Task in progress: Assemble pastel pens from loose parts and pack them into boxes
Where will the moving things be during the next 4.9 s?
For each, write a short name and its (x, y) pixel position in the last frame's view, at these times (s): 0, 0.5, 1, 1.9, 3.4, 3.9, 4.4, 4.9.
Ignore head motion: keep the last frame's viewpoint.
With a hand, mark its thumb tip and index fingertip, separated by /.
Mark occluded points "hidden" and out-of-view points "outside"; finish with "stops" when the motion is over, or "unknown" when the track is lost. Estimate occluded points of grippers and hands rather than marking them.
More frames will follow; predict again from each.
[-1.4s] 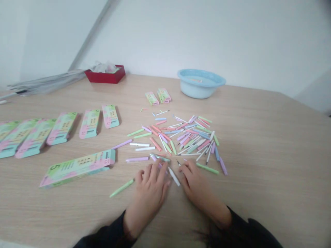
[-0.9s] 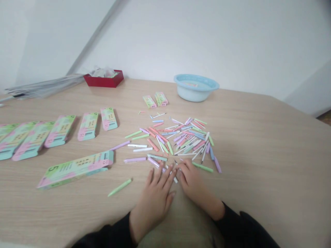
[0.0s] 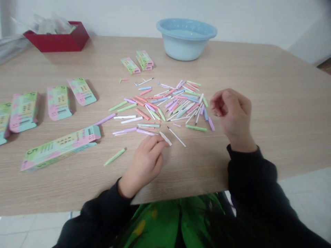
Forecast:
purple pen barrel: (105, 120) (105, 120) (105, 120) (105, 120) (105, 120) (109, 120) (108, 118) (113, 125)
left hand: (159, 152)/(169, 149) (158, 164)/(164, 175) (134, 125)/(147, 127) (123, 79)/(123, 77) (86, 114)/(91, 104) (110, 121)/(110, 121) (106, 118)/(112, 121) (111, 113)/(120, 124)
right hand: (223, 91)/(213, 104) (224, 126)/(220, 122) (195, 87)/(196, 83) (173, 80)/(170, 78) (140, 93)/(137, 91) (141, 93)/(134, 93) unknown

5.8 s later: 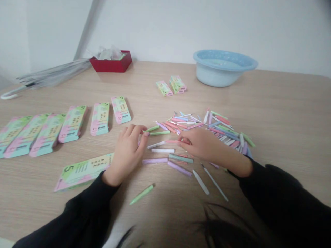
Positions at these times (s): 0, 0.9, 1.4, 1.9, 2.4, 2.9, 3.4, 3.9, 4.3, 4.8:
pink pen barrel with clip: (176, 142) hidden hidden (156, 159) (168, 169) (158, 165) (156, 166) (167, 172) (169, 173) (171, 174)
small pink pen plunger: (180, 163) (180, 163) (180, 163) (180, 163) (180, 162) (179, 162) (178, 161) (185, 175) (188, 175) (190, 177)
small white pen click piece: hidden hidden hidden hidden (194, 160) (171, 167) (168, 168) (177, 178) (180, 178) (183, 180)
right hand: (178, 143)/(181, 146) (228, 135)/(216, 138) (207, 145)/(201, 146) (198, 151)/(194, 149) (197, 157)/(196, 164) (188, 161)/(183, 163) (185, 161)/(185, 165) (192, 173)/(190, 179) (195, 173)/(192, 180) (196, 174)/(193, 181)

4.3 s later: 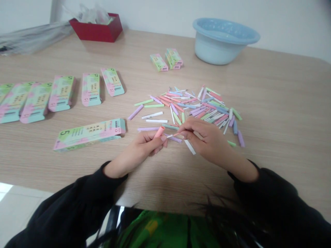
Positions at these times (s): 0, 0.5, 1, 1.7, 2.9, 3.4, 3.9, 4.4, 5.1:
pink pen barrel with clip: (159, 133) (160, 134) (162, 135) (164, 138) (179, 150) (161, 136) (147, 133) (138, 135) (152, 144)
small pink pen plunger: (176, 134) (177, 135) (178, 138) (179, 143) (183, 146) hidden hidden hidden hidden
small white pen click piece: (169, 136) (171, 138) (172, 140) (176, 143) hidden hidden hidden hidden hidden
left hand: (168, 136)/(162, 150) (169, 136)/(167, 151) (169, 139)/(167, 154) (172, 144)/(169, 158) (182, 152)/(180, 167) (166, 139)/(168, 157) (149, 121)/(161, 138) (138, 134)/(150, 146) (156, 144)/(159, 157)
right hand: (182, 132)/(179, 137) (182, 133)/(179, 137) (185, 136)/(180, 140) (188, 141)/(181, 148) (188, 143)/(186, 153) (196, 142)/(183, 125) (192, 143)/(183, 145) (192, 131)/(186, 133) (184, 118)/(180, 114)

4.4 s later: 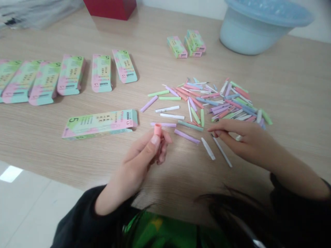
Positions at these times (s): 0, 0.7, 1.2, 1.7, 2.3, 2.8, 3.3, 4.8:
pink pen barrel with clip: (157, 133) (171, 145) (164, 143) (165, 140) (179, 151) (179, 153) (176, 160) (182, 151)
white pen refill: (190, 111) (190, 111) (188, 111) (184, 104) (231, 120) (200, 144) (190, 153) (188, 140)
left hand: (158, 132)/(171, 147) (177, 146)/(178, 160) (170, 144)/(172, 152) (169, 142)/(174, 151) (184, 153)/(182, 167) (184, 157)/(180, 172) (181, 159)/(175, 176) (189, 146)/(182, 165)
right hand: (217, 132)/(207, 133) (207, 116)/(201, 111) (189, 111)/(192, 114) (186, 113)/(186, 111) (209, 138)/(215, 142) (196, 150)/(193, 154) (191, 161)/(185, 151) (242, 116)/(235, 117)

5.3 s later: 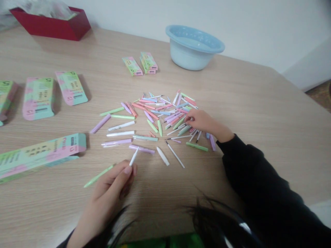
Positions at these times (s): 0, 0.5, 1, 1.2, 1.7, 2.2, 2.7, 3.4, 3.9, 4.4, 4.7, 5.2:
pink pen barrel with clip: (128, 169) hidden hidden hidden hidden hidden (117, 185) (93, 183) (97, 188) (102, 185) hidden hidden
white pen refill: (134, 157) (134, 157) (137, 159) (138, 160) (149, 169) (146, 174) (127, 164) (101, 161) (107, 169) (110, 168) (110, 166) (117, 165)
pink pen barrel: hidden hidden hidden hidden hidden hidden hidden (178, 107) (177, 117) (177, 115) (177, 118) (181, 117)
small metal pen spring: hidden hidden hidden (191, 119) (157, 160) (147, 173) (132, 153) (104, 151) (112, 158) (114, 158) (114, 157) (121, 156)
right hand: (189, 122)/(186, 124) (193, 121)/(188, 124) (187, 122)/(188, 126) (191, 122)/(190, 124) (165, 156)/(157, 166) (154, 166)/(146, 176) (178, 142)/(174, 138) (177, 118)/(173, 120) (178, 121)/(174, 124) (177, 117)/(175, 120) (175, 118)/(177, 122) (178, 119)/(180, 121)

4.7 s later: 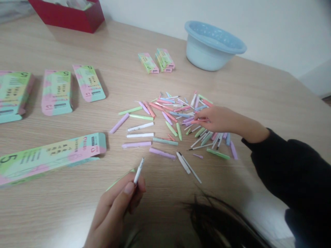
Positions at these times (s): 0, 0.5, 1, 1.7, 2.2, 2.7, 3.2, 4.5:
pink pen barrel with clip: hidden hidden hidden hidden hidden (153, 190) (154, 191) (182, 205)
white pen refill: (139, 172) (144, 170) (149, 169) (151, 173) (155, 172) (161, 177) (163, 178) hidden
pink tapered pen barrel: (171, 117) (171, 117) (171, 117) (171, 117) (184, 111) (186, 157) (188, 157) (208, 186)
pink pen barrel: (199, 121) (207, 121) (211, 131) (189, 134) stops
small metal pen spring: (142, 162) (148, 161) (152, 160) (157, 166) (160, 164) (167, 171) (169, 172) hidden
left hand: (136, 178)/(139, 201) (139, 179)/(142, 199) (143, 179)/(142, 203) (144, 181)/(147, 202) (146, 182)/(147, 204) (154, 185)/(153, 210) (155, 187)/(156, 210) (189, 211)/(185, 201)
right hand: (196, 121)/(197, 125) (202, 123)/(203, 125) (199, 131)/(211, 142) (174, 114)/(176, 118) (176, 118)/(176, 125) (177, 167)/(175, 173) (178, 168)/(177, 172) (199, 205)/(197, 210)

